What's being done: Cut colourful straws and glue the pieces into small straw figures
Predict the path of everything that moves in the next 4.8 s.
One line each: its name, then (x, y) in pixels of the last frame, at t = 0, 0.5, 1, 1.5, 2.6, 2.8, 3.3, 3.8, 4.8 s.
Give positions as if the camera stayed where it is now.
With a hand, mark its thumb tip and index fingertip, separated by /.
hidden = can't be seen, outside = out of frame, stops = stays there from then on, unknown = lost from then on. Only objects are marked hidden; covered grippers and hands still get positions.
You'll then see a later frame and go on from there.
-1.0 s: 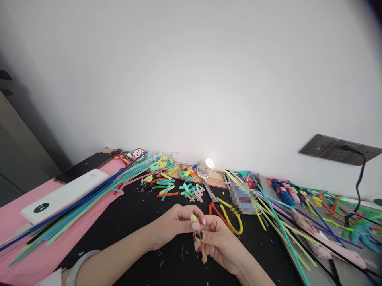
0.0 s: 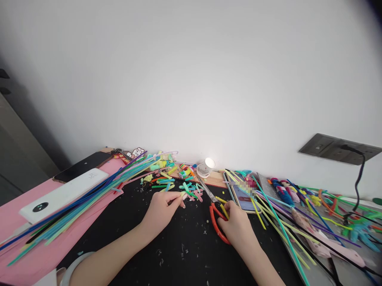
red and yellow scissors: (215, 202) (207, 213) (206, 217) (206, 218) (207, 217) (207, 216) (208, 219) (210, 212) (207, 217)
pale yellow-green straw piece: (183, 194) (183, 197) (182, 198) (182, 198) (182, 198) (182, 198) (182, 199) (185, 199) (185, 201)
left hand: (183, 196)/(183, 210) (182, 199)/(184, 213) (180, 201)/(185, 213) (180, 201)/(185, 213) (180, 202)/(183, 213) (180, 201)/(183, 214) (181, 201)/(184, 215) (182, 200)/(184, 215) (182, 202)/(182, 218)
right hand: (225, 218)/(225, 215) (206, 227)/(212, 221) (204, 230)/(212, 226) (204, 231)/(215, 229) (203, 230)/(213, 228) (204, 229)/(217, 230) (217, 229)/(221, 232) (207, 225)/(215, 222) (205, 225)/(219, 230)

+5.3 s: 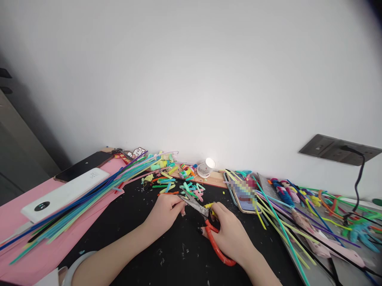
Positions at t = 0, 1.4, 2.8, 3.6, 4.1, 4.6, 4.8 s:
red and yellow scissors: (208, 214) (208, 217) (218, 204) (209, 215) stops
right hand: (207, 228)/(214, 222) (206, 231)/(218, 227) (221, 213)/(225, 219) (208, 229)/(212, 220) (207, 229)/(217, 223) (207, 228)/(219, 226) (206, 227)/(221, 227)

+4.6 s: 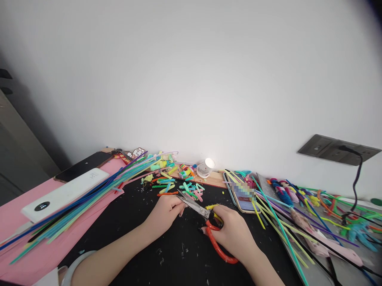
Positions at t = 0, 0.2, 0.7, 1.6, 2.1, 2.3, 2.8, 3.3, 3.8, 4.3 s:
red and yellow scissors: (209, 216) (209, 215) (216, 202) stops
pale yellow-green straw piece: (184, 203) (184, 203) (187, 202) (195, 219) (200, 217) (198, 219) (199, 219) (201, 208) (201, 208) (198, 212)
short blue straw piece: hidden hidden hidden (166, 191) (166, 191) (166, 191) (166, 191) (171, 193) (176, 196) (181, 199)
left hand: (184, 203)/(179, 218) (185, 203)/(178, 217) (186, 202)/(181, 216) (196, 219)/(196, 224) (196, 216)/(195, 223) (197, 215)/(195, 223) (199, 217)/(196, 224) (168, 186)/(166, 187) (166, 178)/(169, 177) (182, 193)/(183, 197)
right hand: (206, 228)/(219, 225) (206, 227)/(220, 226) (220, 209)/(224, 205) (204, 218)/(202, 225) (208, 213)/(208, 224) (203, 220)/(202, 224) (200, 216)/(204, 221) (210, 209)/(211, 214) (209, 208)/(210, 214) (206, 212)/(207, 213)

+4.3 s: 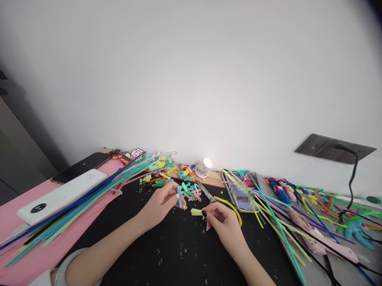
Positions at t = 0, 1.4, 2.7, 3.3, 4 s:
pale yellow-green straw piece: (196, 212) (193, 231) (194, 223) (198, 215) (193, 218)
short blue straw piece: (180, 199) (197, 219) (199, 213) (187, 202) (174, 189)
left hand: (180, 193)/(181, 197) (197, 229)/(196, 237) (194, 216)/(197, 224) (177, 190)/(181, 183) (191, 215)/(193, 223)
right hand: (204, 212)/(206, 213) (198, 222)/(208, 220) (201, 217)/(203, 219) (205, 211)/(205, 214) (201, 217)/(198, 215)

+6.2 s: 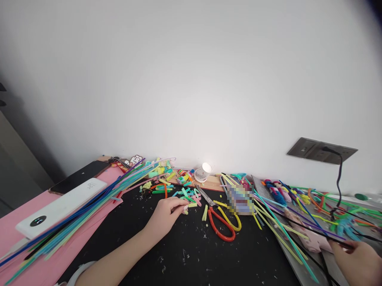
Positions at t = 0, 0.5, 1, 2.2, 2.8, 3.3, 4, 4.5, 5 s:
pink glue gun: (306, 231) (316, 225) (331, 216) (216, 205) (214, 208) (217, 205) (218, 206) (217, 207) (213, 213)
pale yellow-green straw piece: (187, 208) (187, 208) (187, 208) (197, 215) (199, 215) (200, 214) (200, 216) (192, 202) (192, 200)
left hand: (185, 205)/(191, 207) (185, 206)/(191, 208) (186, 205)/(191, 207) (188, 211)/(190, 218) (190, 213)/(193, 220) (191, 211)/(197, 214) (193, 214)/(196, 223) (189, 204)/(190, 215) (189, 203)/(189, 213)

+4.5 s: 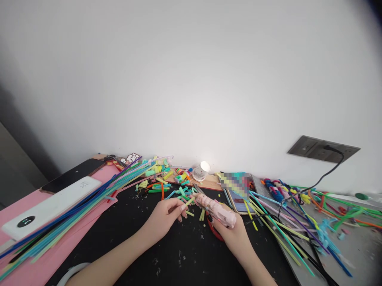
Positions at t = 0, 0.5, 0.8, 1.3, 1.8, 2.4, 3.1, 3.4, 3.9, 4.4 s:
pink glue gun: (215, 209) (210, 215) (210, 215) (210, 215) (212, 212) (212, 211) (216, 211) (212, 215) (215, 209) (212, 214)
right hand: (213, 219)/(209, 208) (210, 222)/(206, 219) (211, 222)/(207, 219) (211, 221)/(206, 215) (213, 218)/(207, 212) (214, 217)/(207, 210) (215, 218)/(212, 212) (211, 224)/(210, 222) (215, 216)/(211, 209) (213, 221)/(210, 222)

